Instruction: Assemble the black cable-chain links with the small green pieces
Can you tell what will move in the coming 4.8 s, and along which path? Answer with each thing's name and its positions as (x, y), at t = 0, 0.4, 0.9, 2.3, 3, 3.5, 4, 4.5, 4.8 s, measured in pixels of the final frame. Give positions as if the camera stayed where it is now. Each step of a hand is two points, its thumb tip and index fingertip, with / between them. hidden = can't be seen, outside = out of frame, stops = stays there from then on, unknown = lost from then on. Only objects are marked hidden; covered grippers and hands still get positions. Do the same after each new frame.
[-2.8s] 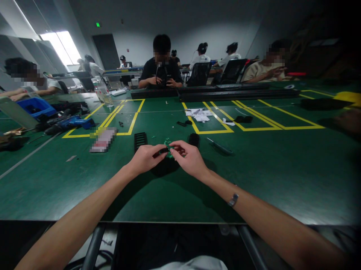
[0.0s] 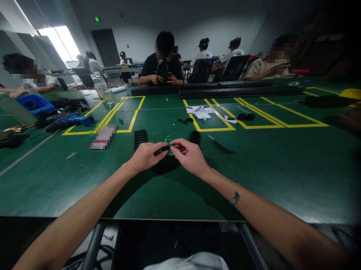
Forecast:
right hand: (172, 148)/(169, 145) (173, 148)/(170, 145) (174, 145)/(173, 145) (174, 149)/(169, 145) (173, 149)/(170, 146) (173, 149)/(170, 147) (173, 150)/(170, 147) (176, 144)/(173, 143) (178, 141)/(176, 136)

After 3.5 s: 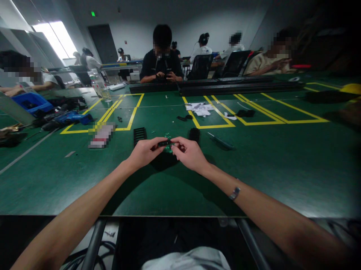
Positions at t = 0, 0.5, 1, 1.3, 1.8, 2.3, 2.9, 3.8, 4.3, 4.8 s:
right hand: (172, 146)/(169, 144) (172, 147)/(169, 144) (175, 141)/(172, 140) (177, 138)/(175, 133) (176, 139)/(174, 134) stops

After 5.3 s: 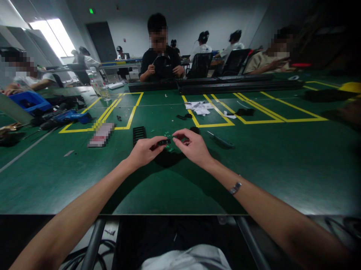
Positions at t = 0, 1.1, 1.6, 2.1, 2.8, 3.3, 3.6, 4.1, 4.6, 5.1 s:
left hand: (164, 147)/(167, 139) (163, 145)/(165, 137) (162, 144)/(164, 137) (160, 142)/(161, 134) (161, 143)/(162, 135) stops
right hand: (175, 139)/(173, 137) (181, 132)/(180, 132) (179, 134)/(178, 131) (179, 138)/(177, 136) (177, 142)/(175, 143) (175, 141)/(172, 141) (170, 144)/(165, 142) (170, 145)/(166, 142) (172, 141)/(168, 140) (174, 137)/(171, 136)

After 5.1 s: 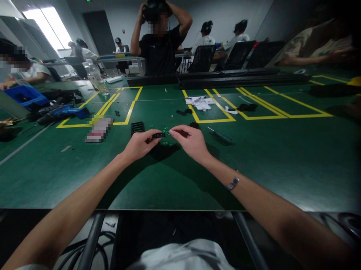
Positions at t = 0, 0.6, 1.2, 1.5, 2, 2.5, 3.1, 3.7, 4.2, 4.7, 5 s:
right hand: (172, 132)/(170, 131) (172, 133)/(169, 131) (171, 135)/(167, 132) (170, 135)/(166, 134) (170, 135)/(167, 136) (173, 131)/(171, 131) (172, 131)/(173, 133) (167, 138)/(168, 139) stops

